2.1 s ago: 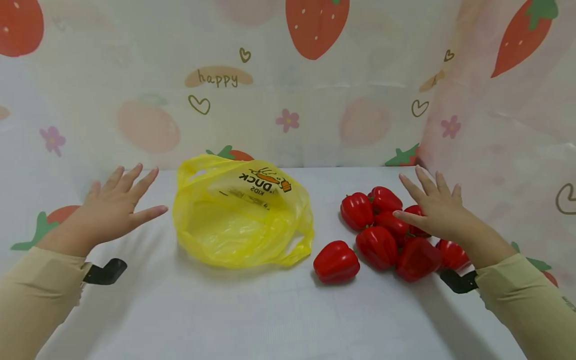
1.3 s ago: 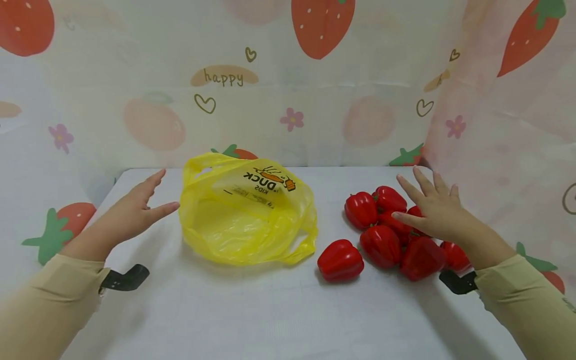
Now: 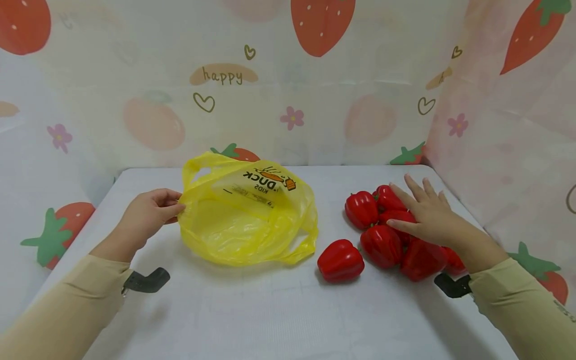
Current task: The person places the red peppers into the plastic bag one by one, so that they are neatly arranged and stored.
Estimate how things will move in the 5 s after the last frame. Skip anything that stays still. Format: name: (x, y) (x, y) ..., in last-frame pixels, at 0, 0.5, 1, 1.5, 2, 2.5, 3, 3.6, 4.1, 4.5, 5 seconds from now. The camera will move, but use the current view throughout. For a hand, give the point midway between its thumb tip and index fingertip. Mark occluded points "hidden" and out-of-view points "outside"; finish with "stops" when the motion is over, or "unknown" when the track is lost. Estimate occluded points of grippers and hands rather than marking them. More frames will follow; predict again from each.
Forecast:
red bell pepper: (340, 260) (340, 260) (340, 260) (340, 260) (340, 260) (337, 265) (334, 267) (336, 267) (335, 268) (334, 256) (325, 231)
right hand: (379, 203) (374, 211) (360, 215) (348, 227) (337, 245) (337, 252) (334, 253) (336, 256) (336, 258) (335, 248) (327, 226)

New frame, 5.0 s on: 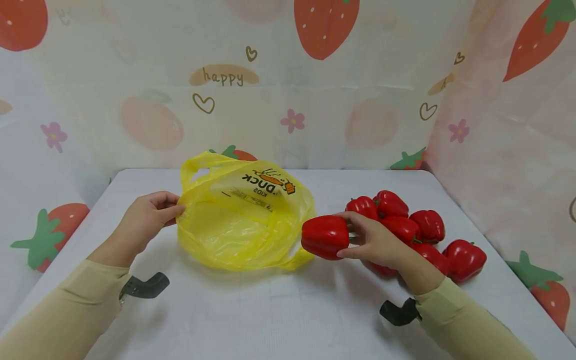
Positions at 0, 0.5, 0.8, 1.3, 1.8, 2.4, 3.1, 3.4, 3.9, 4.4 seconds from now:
red bell pepper: (325, 237) (308, 218) (293, 210) (264, 205) (240, 206) (223, 212) (219, 227) stops
right hand: (327, 232) (311, 214) (296, 207) (269, 202) (247, 202) (230, 208) (226, 221) (226, 221) (230, 216) (241, 210)

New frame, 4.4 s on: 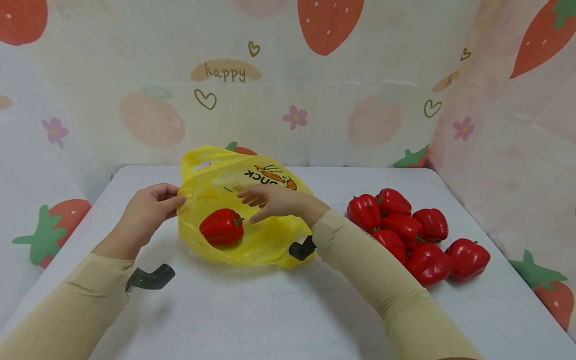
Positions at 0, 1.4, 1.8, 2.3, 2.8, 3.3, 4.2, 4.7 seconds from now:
red bell pepper: (389, 247) (389, 247) (389, 247) (389, 247) (389, 247) (386, 254) (366, 260) (351, 262)
right hand: (243, 207) (312, 195) (342, 197) (376, 213) (381, 226) (377, 236) (361, 246) (359, 249)

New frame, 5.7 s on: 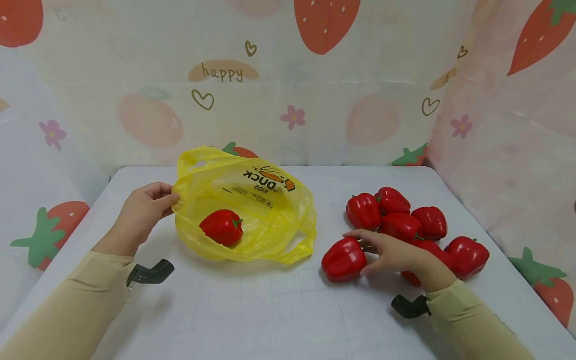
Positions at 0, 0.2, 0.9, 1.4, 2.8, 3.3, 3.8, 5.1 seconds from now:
red bell pepper: (344, 260) (343, 260) (342, 259) (347, 246) (278, 211) (250, 221) (237, 232) (229, 231)
right hand: (344, 248) (341, 250) (341, 250) (345, 239) (282, 207) (256, 216) (243, 226) (233, 226)

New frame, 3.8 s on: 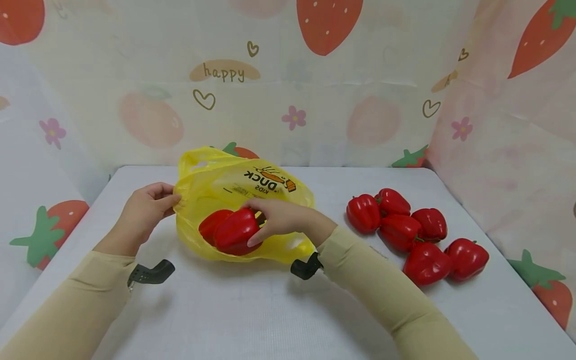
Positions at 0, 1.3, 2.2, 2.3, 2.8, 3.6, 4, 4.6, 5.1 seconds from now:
right hand: (243, 226) (234, 226) (241, 218) (242, 218) (260, 209) (312, 204) (338, 200) (357, 196) (360, 199)

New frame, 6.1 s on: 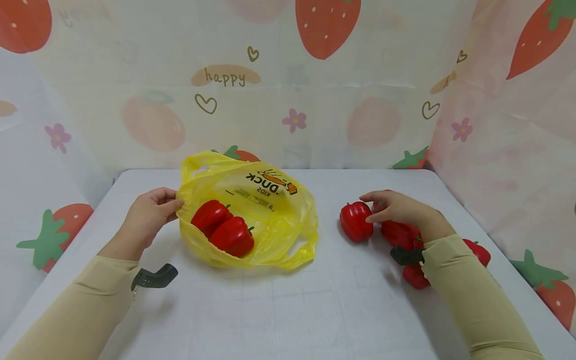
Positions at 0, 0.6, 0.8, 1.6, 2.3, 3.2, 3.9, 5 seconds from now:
red bell pepper: (356, 221) (348, 230) (343, 233) (340, 235) (340, 235) (346, 229) (328, 214) (276, 204)
right hand: (354, 207) (353, 215) (352, 220) (344, 218) (340, 226) (344, 222) (327, 208) (277, 199)

